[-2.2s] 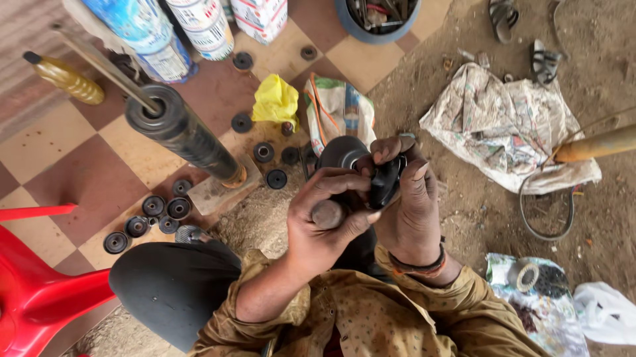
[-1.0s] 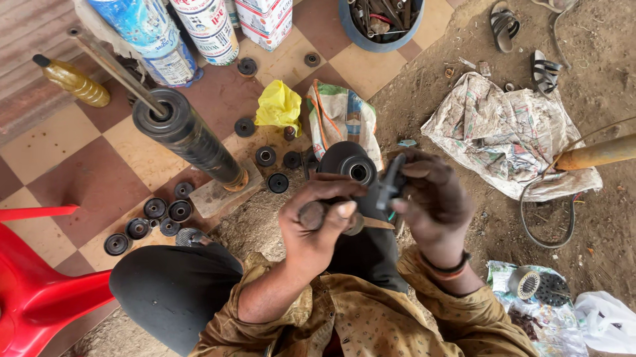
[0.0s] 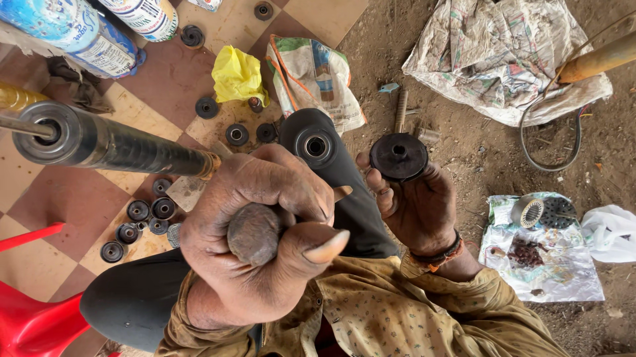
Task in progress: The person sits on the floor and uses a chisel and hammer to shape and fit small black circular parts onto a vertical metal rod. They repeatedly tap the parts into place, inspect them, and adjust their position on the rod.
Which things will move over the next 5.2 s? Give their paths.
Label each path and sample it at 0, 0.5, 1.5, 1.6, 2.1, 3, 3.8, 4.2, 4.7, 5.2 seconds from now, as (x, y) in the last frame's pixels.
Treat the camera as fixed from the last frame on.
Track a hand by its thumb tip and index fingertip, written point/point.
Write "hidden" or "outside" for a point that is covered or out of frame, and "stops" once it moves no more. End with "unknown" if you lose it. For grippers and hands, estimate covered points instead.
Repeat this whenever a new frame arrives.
metal file with wooden handle: (273, 226) (263, 236) (289, 208) (293, 213) (308, 268) (327, 275) (324, 267) (325, 273) stops
black plastic impeller disc: (399, 157) (354, 182) (342, 187) (343, 184) (341, 227) (350, 217) (356, 189) (351, 202) (353, 194) (354, 185)
left hand: (333, 229)/(305, 207) (355, 233)/(319, 199) (283, 312)/(276, 266) (272, 327)/(270, 297) outside outside outside outside outside outside
right hand: (424, 160)/(384, 144) (364, 192)/(358, 151) (351, 214)/(343, 174) (352, 214)/(346, 174) (355, 249)/(343, 204) (356, 236)/(349, 197) (367, 216)/(362, 185) (360, 230)/(356, 191) (357, 222)/(358, 187) (354, 218)/(356, 185)

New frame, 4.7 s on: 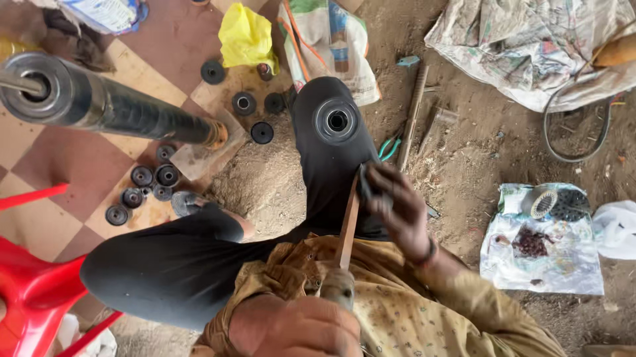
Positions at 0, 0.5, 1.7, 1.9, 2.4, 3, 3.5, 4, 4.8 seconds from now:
metal file with wooden handle: (341, 273) (343, 268) (339, 268) (338, 267) (332, 264) (330, 265) (320, 261) stops
black plastic impeller disc: (366, 184) (368, 175) (373, 175) (373, 174) (366, 209) (366, 175) (366, 176) (361, 190) (358, 201)
right hand: (368, 213)/(372, 177) (366, 209)/(370, 175) (383, 198)/(379, 165) (379, 203)/(379, 165) (367, 231)/(372, 195) (367, 207)/(370, 174) (374, 206)/(378, 175) (364, 215)/(367, 181) (360, 218)/(362, 182)

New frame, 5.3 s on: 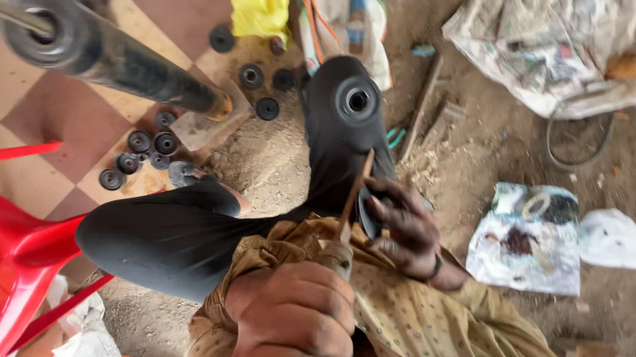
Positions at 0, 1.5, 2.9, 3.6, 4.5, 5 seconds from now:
metal file with wooden handle: (340, 246) (332, 242) (339, 246) (336, 247) (333, 261) (340, 254)
black plastic impeller disc: (368, 211) (371, 199) (377, 160) (400, 178) (383, 167) (388, 166)
left hand: outside/(325, 344) outside/(327, 345) outside/(323, 352) outside/(325, 353) outside outside
right hand: (371, 218)/(377, 179) (374, 202)/(378, 169) (379, 189)/(383, 156) (423, 191)/(408, 169) (374, 183)/(373, 153) (395, 182)/(395, 153)

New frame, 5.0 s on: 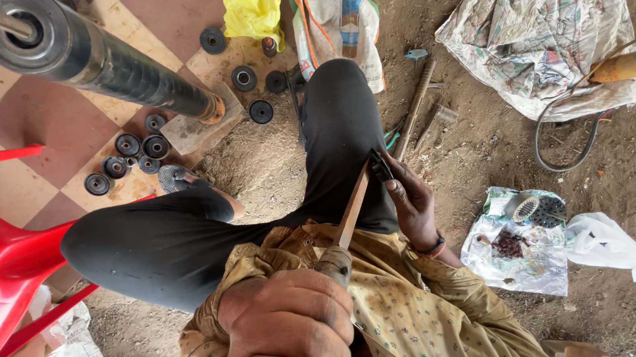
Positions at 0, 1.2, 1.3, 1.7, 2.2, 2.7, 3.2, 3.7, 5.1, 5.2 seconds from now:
metal file with wooden handle: (339, 251) (335, 254) (342, 250) (343, 259) (351, 271) (350, 267) (345, 269) (309, 297) (289, 243) (285, 240)
black plastic impeller disc: (381, 167) (372, 214) (375, 169) (370, 216) (375, 187) (387, 157) (423, 145) (405, 211) (441, 127) (437, 120)
left hand: outside outside outside/(331, 356) outside outside outside outside/(308, 338) (382, 278)/(360, 247) (355, 219)/(337, 182) (351, 214)/(335, 181)
right hand: (387, 183)/(387, 155) (382, 215)/(383, 187) (382, 198)/(386, 170) (378, 230)/(378, 194) (386, 215)/(387, 180) (391, 179)/(399, 149) (468, 165)/(431, 104) (459, 260)/(446, 164) (550, 119)/(400, 91) (536, 107)/(397, 88)

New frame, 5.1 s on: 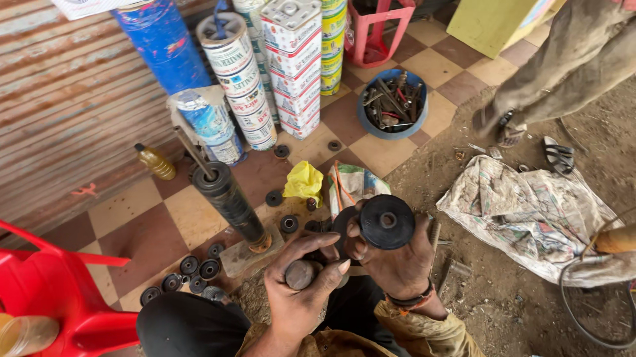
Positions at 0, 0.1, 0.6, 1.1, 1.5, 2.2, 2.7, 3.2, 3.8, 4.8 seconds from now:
metal file with wooden handle: (308, 274) (306, 274) (306, 275) (294, 279) (292, 281) (303, 280) (332, 263) (335, 242) (332, 265) (325, 269)
black plastic impeller disc: (386, 221) (384, 219) (375, 223) (353, 239) (351, 240) (382, 225) (386, 273) (369, 255) (360, 257) (358, 279)
left hand: (345, 265)/(334, 240) (343, 264)/(334, 241) (340, 267)/(329, 243) (333, 267)/(321, 246) (332, 267)/(320, 245) (325, 268)/(316, 252) (310, 321)/(309, 305) (323, 282)/(319, 289) (330, 311)/(327, 329) (311, 315)/(318, 328)
right hand: (432, 217)/(365, 205) (428, 214)/(364, 205) (409, 242)/(367, 198) (349, 277)/(372, 218) (345, 277)/(371, 219) (423, 228)/(369, 201) (387, 291)/(390, 255) (375, 273)/(374, 240) (364, 281)/(365, 248) (372, 271)/(368, 251)

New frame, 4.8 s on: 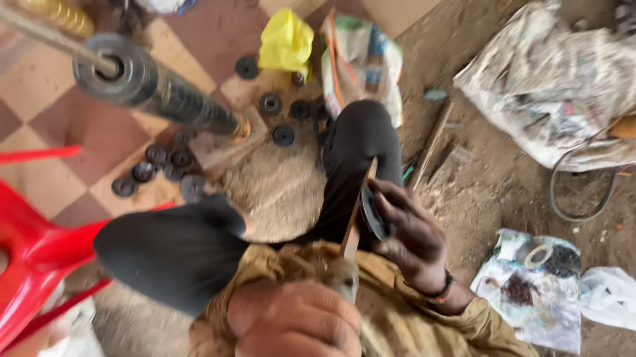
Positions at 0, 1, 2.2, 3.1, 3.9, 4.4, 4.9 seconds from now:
metal file with wooden handle: (346, 260) (338, 262) (334, 272) (330, 270) (336, 268) (338, 264) (340, 274)
black plastic impeller disc: (374, 211) (361, 237) (380, 173) (378, 171) (368, 223) (365, 230) hidden
left hand: outside outside outside outside outside outside/(323, 354) outside
right hand: (394, 203)/(390, 172) (372, 211)/(373, 182) (389, 199)/(387, 167) (390, 197)/(391, 174) (379, 216)/(381, 188) (380, 225)/(380, 198) (418, 152)/(409, 143)

